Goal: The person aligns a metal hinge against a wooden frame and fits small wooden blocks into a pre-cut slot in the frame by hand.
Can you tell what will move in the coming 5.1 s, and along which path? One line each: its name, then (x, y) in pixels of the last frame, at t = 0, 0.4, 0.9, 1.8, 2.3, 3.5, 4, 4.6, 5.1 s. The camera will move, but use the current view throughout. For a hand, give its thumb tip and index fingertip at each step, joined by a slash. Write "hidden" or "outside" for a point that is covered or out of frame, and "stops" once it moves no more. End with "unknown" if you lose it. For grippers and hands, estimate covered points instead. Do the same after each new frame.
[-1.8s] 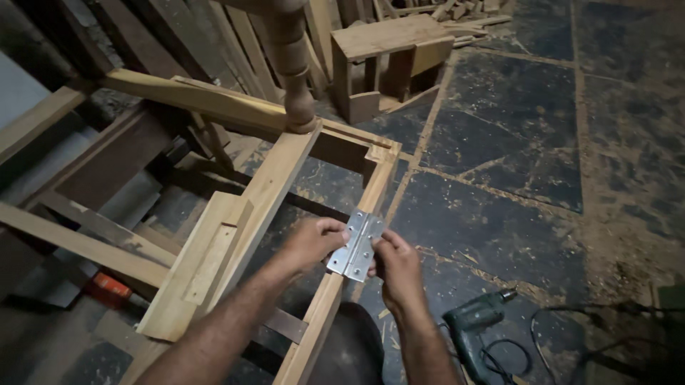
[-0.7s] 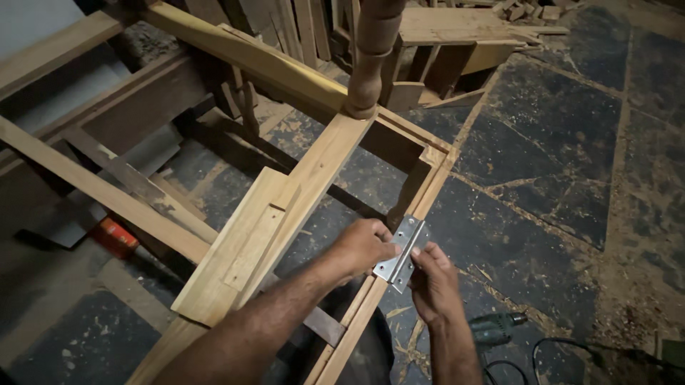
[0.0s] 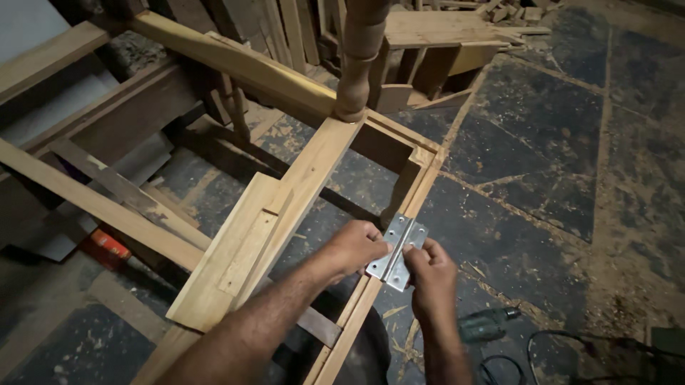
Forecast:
right hand: (409, 246)/(407, 240) (421, 250)/(410, 239) (402, 240)/(411, 223) (399, 239)/(412, 221) (392, 230)/(414, 208) (392, 230)/(409, 217) (410, 233)/(419, 211) (424, 248)/(423, 222) (419, 250)/(415, 229)

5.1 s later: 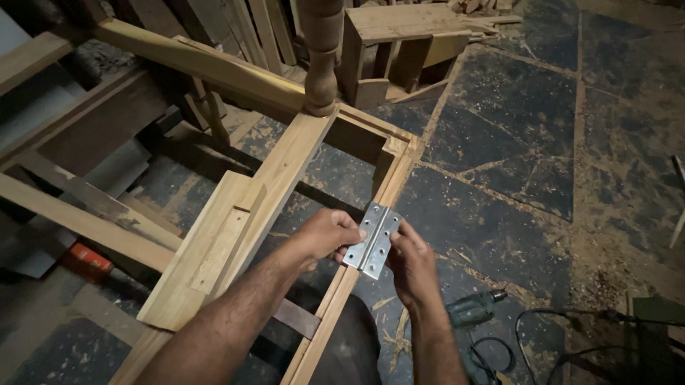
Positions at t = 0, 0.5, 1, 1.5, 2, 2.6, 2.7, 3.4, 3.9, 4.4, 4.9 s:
right hand: (394, 237)/(390, 216) (386, 238)/(390, 217) (385, 238)/(391, 217) (385, 239)/(399, 215) (390, 235)/(398, 213) (389, 238)/(389, 216) (388, 237)/(389, 216) (380, 242)/(396, 217) (381, 242)/(400, 218) (382, 239)/(404, 212) (372, 224)/(386, 197)

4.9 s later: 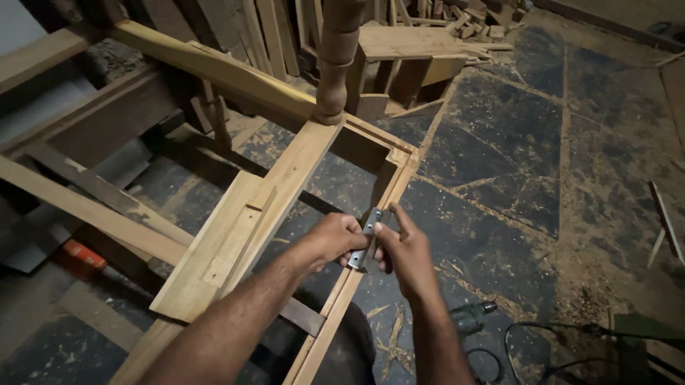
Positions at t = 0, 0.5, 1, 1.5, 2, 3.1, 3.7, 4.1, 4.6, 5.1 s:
silver metal hinge: (366, 241) (365, 241) (375, 238) (372, 238) hidden hidden (375, 232) (383, 228) (390, 248) (381, 244)
short slotted wooden board: (214, 246) (214, 246) (215, 245) (260, 204) (375, 225) (386, 228) (397, 230) (402, 243) (404, 257) (392, 256)
left hand: (369, 241)/(361, 243) (358, 238)/(364, 238) (368, 245)/(360, 246) (360, 228)/(362, 231) (360, 233)/(367, 235) (363, 235)/(360, 238) (368, 239)/(363, 233) (377, 247)/(373, 235) (383, 242)/(370, 241) (377, 238)/(366, 241)
right hand: (378, 228)/(391, 204) (356, 222)/(377, 195) (204, 264)/(179, 247) (279, 189)/(282, 191) (384, 248)/(355, 213) (376, 230)/(397, 205) (387, 228)/(386, 218) (380, 234)/(388, 228) (402, 244)/(400, 237) (399, 244)/(393, 237)

